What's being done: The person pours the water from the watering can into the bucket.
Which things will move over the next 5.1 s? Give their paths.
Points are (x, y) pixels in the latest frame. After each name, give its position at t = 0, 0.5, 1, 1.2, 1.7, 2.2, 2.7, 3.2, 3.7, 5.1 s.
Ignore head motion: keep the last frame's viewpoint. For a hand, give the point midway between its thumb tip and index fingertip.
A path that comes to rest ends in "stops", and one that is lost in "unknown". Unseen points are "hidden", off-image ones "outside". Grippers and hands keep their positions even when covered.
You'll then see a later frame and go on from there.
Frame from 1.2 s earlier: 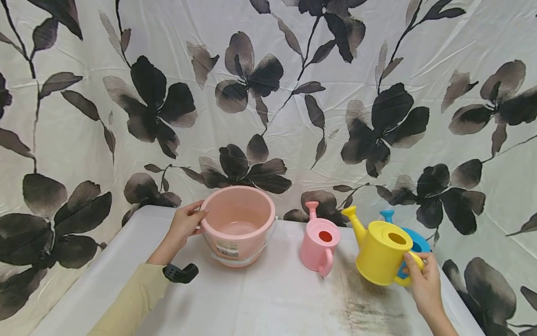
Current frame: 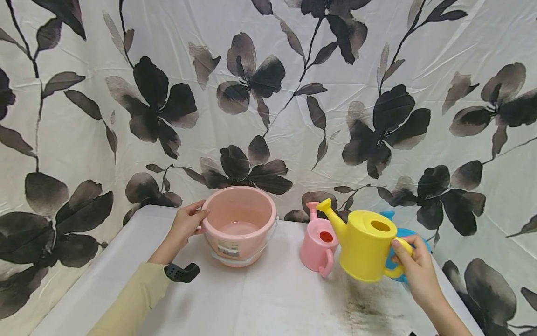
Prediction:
yellow watering can: (367, 246) (343, 239) (322, 232) (317, 230) (309, 221) (303, 215) (298, 212) stops
right hand: (385, 242) (360, 230) (336, 219) (330, 216) (318, 206) (311, 199) (304, 194) (301, 191) stops

